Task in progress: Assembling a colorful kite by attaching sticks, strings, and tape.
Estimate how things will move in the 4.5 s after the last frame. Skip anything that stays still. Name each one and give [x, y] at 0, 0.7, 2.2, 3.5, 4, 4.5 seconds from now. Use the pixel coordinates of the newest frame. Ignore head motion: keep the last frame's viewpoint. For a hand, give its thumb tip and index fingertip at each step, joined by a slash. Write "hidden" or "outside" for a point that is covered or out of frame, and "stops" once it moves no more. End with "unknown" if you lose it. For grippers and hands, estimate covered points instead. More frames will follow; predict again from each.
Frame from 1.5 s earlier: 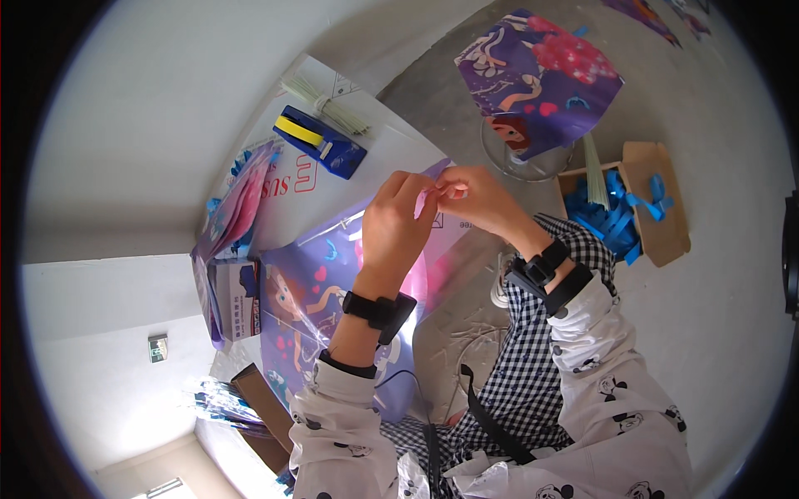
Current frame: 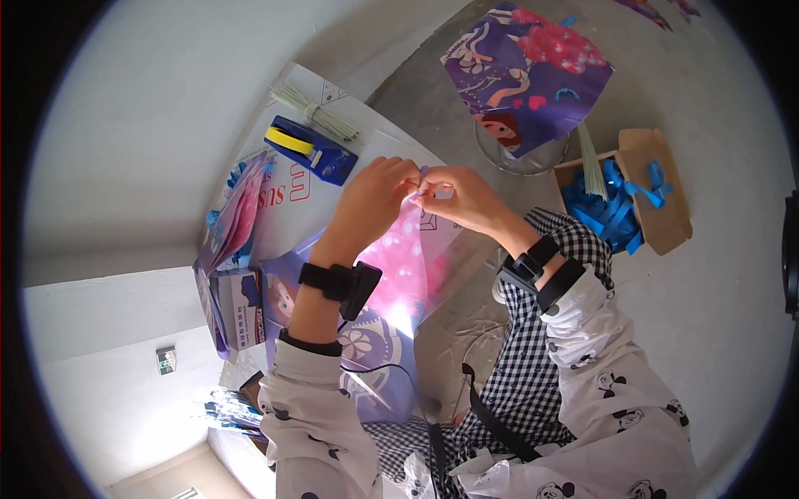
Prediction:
purple and pink princess-print kite: [372, 309] [374, 310] [347, 287] [347, 290] [349, 288] [354, 289]
left hand: [407, 187]/[410, 183] [406, 180]/[407, 177] [417, 182]/[413, 182] [432, 196]/[429, 193] [436, 196]/[432, 195] [427, 270]/[425, 267]
right hand: [421, 201]/[422, 195] [421, 195]/[429, 190] [435, 181]/[438, 179] [436, 180]/[437, 186] [438, 184]/[441, 190] [466, 175]/[473, 164]

